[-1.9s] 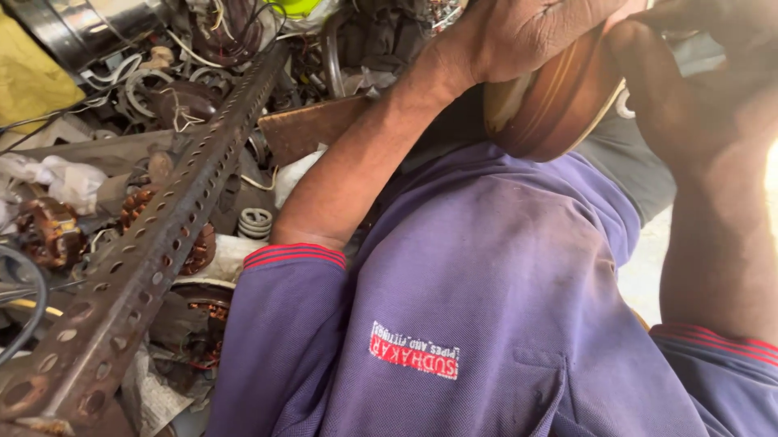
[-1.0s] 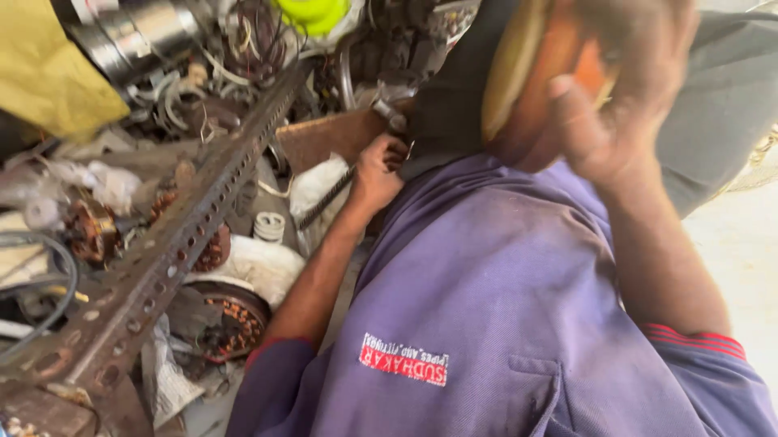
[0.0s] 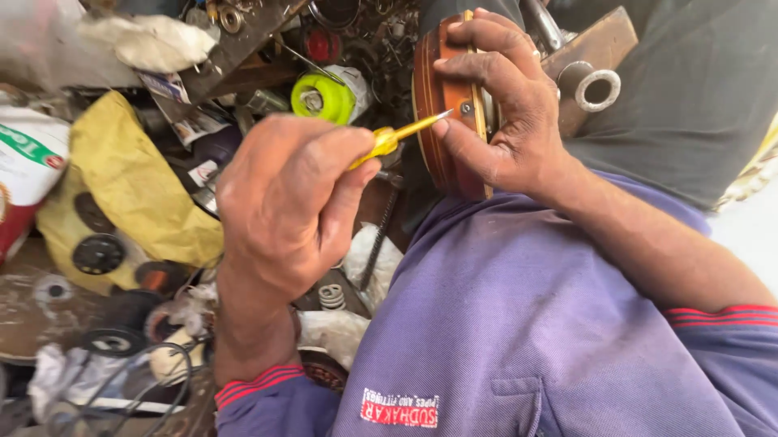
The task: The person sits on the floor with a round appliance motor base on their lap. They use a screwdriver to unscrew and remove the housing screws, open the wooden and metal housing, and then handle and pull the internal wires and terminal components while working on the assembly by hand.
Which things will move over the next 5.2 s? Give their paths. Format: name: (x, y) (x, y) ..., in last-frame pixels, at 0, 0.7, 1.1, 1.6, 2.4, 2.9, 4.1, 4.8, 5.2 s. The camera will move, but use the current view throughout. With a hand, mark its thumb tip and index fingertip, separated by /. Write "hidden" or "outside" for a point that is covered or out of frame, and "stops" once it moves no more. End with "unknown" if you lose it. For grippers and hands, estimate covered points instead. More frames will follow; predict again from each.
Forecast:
round brown motor housing: (452, 107) (466, 102) (465, 103) (466, 108) (461, 95) (467, 92) (449, 101) (453, 105) (472, 113)
yellow screwdriver: (389, 140) (430, 117) (436, 118) (476, 110) (428, 120) (462, 122) hidden hidden hidden
left hand: (376, 157)/(361, 134) (428, 126)/(409, 110) (434, 133)/(426, 108) (448, 149)/(442, 122) (441, 152)/(415, 73) (471, 162)/(499, 113) (421, 160)/(422, 131) (414, 146)/(387, 139) (436, 153)/(421, 140)
right hand: (443, 125)/(448, 68) (456, 123)/(464, 69) (445, 126)/(461, 70) (442, 130)/(455, 68) (434, 135)/(449, 79) (436, 132)/(445, 76) (425, 127)/(434, 74) (425, 129)/(433, 73) (424, 135)/(439, 72)

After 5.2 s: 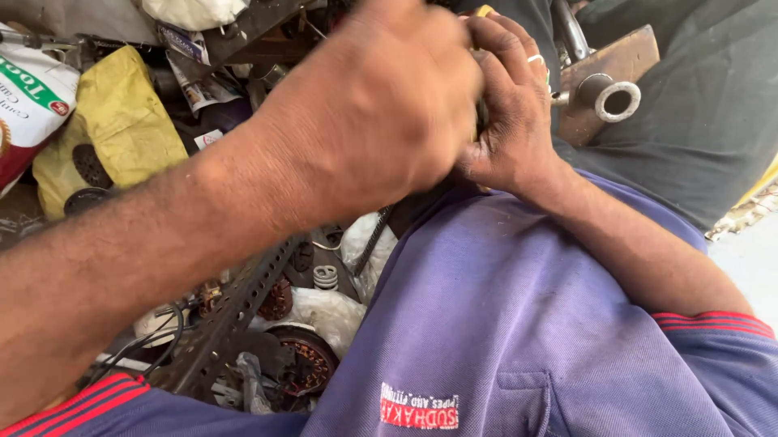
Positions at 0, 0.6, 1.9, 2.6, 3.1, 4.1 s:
round brown motor housing: (479, 103) (460, 110) (472, 112) (465, 119) (464, 117) (460, 103)
left hand: (439, 133)/(426, 118) (432, 115)/(414, 99) (461, 92)/(463, 53) (427, 125)/(412, 113) (425, 130)/(409, 114) (415, 122)/(413, 109)
right hand: (428, 120)/(451, 57) (431, 124)/(445, 59) (431, 128)/(447, 57) (426, 117)/(441, 46) stops

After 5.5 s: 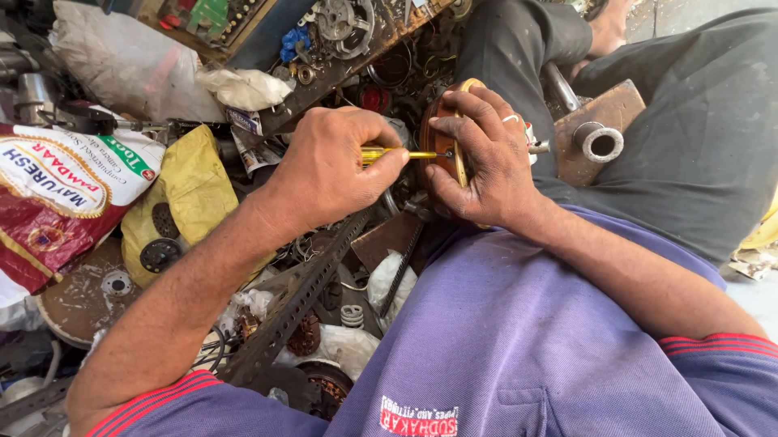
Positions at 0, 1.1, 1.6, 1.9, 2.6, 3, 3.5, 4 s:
round brown motor housing: (447, 151) (452, 153) (447, 150) (445, 148) (448, 148) (447, 141) (470, 135) (488, 106)
yellow screwdriver: (387, 154) hidden (424, 157) (421, 157) (415, 158) (407, 135) (397, 106) hidden
left hand: (399, 155)/(392, 148) (412, 171)/(407, 167) (419, 172)/(439, 127) (412, 171)/(402, 165) (406, 174)/(409, 155) (404, 171)/(394, 171) (410, 113)/(397, 91) (504, 211)/(451, 149)
right hand: (434, 171)/(439, 122) (430, 170)/(436, 123) (428, 172)/(432, 125) (426, 172)/(428, 123) (425, 166)/(427, 118) (425, 174)/(426, 122) (447, 111)/(455, 65) (494, 36)/(485, 31)

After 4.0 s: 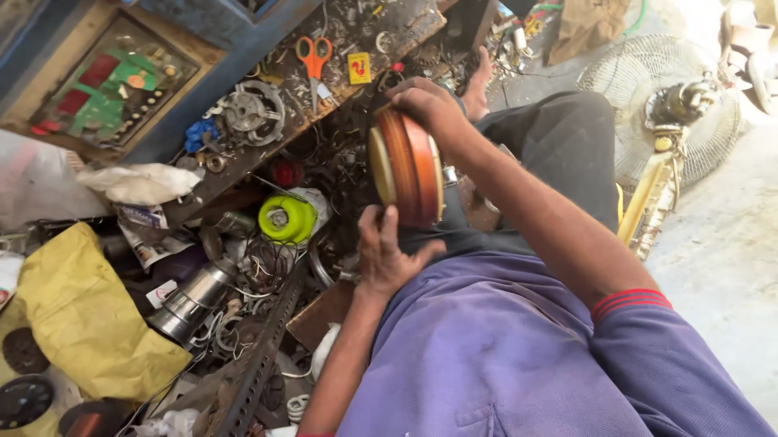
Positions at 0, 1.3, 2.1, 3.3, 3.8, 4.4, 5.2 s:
round brown motor housing: (407, 168) (379, 208) (377, 199) (360, 187) (357, 187) (354, 182) (360, 180)
yellow screwdriver: hidden (337, 196) (316, 242) (339, 246) (340, 248) (333, 243) (343, 225)
left hand: (442, 256)/(387, 211) (392, 222)/(335, 162) (320, 251)/(309, 226) (343, 257)/(325, 247) (337, 261)/(331, 250) (349, 256)/(328, 230) (342, 243)/(330, 225)
right hand: (400, 112)/(392, 108) (371, 228)/(341, 157) (392, 249)/(342, 152) (380, 233)/(332, 141) (377, 231)/(329, 141) (371, 230)/(333, 134) (370, 224)/(335, 129)

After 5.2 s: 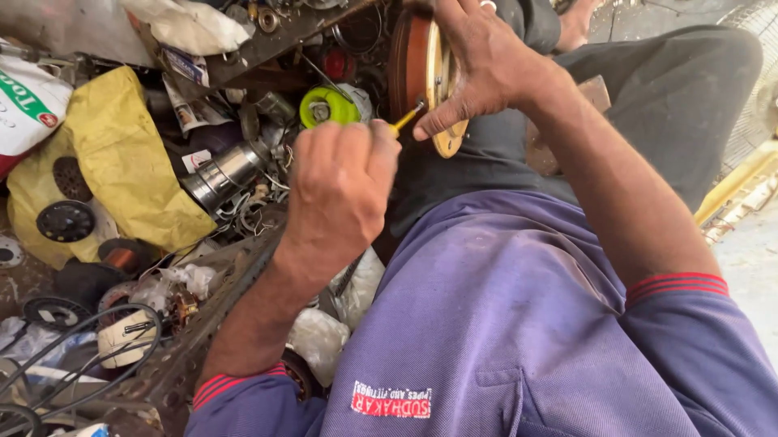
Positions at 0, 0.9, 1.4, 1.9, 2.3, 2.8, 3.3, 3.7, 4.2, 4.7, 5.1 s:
round brown motor housing: (424, 79) (431, 78) (431, 76) (429, 74) (424, 75) (424, 77) (425, 82) (424, 77) (430, 73) (443, 41) (468, 56)
yellow screwdriver: (396, 126) (388, 128) (404, 121) (396, 126) (373, 142) (378, 128) (382, 129) (403, 116) (348, 105) (409, 109) (428, 90)
left hand: (390, 148)/(381, 121) (389, 150)/(369, 128) (407, 153)/(405, 95) (399, 146)/(391, 121) (392, 145)/(407, 105) (385, 138)/(367, 121) (377, 147)/(379, 124) (409, 148)/(403, 128) (345, 118)/(335, 97) (425, 114)/(413, 101) (450, 81)/(428, 71)
right hand: (421, 137)/(412, 2) (421, 135)/outside (421, 134)/outside (422, 134)/outside (423, 135)/outside (421, 137)/outside (421, 140)/outside (420, 135)/(417, 0) (422, 122)/outside (445, 29)/outside outside/(462, 7)

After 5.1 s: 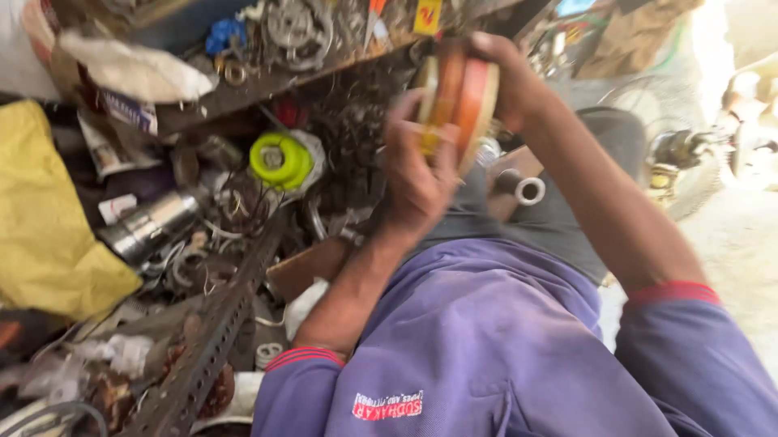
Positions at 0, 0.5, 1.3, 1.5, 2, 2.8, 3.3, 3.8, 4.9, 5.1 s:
round brown motor housing: (457, 107) (443, 187) (414, 148) (414, 146) (421, 141) stops
yellow screwdriver: (430, 134) (434, 185) (302, 91) (359, 180) (381, 187) (378, 187) (386, 185) (424, 163) (419, 168) (394, 171)
left hand: (451, 127)/(432, 118) (449, 178)/(438, 159) (327, 105)/(341, 116) (347, 181)/(341, 177) (385, 197)/(374, 177) (382, 190)/(370, 185) (393, 188)/(378, 185) (409, 179)/(411, 173) (397, 182)/(398, 186) (391, 185)/(378, 145)
right hand: (482, 40)/(441, 65) (452, 117)/(461, 142) (414, 207)/(402, 102) (406, 201)/(403, 97) (406, 195)/(408, 94) (405, 196)/(409, 95) (404, 195)/(410, 95) (403, 191)/(408, 90) (399, 199)/(400, 100) (397, 197)/(398, 100)

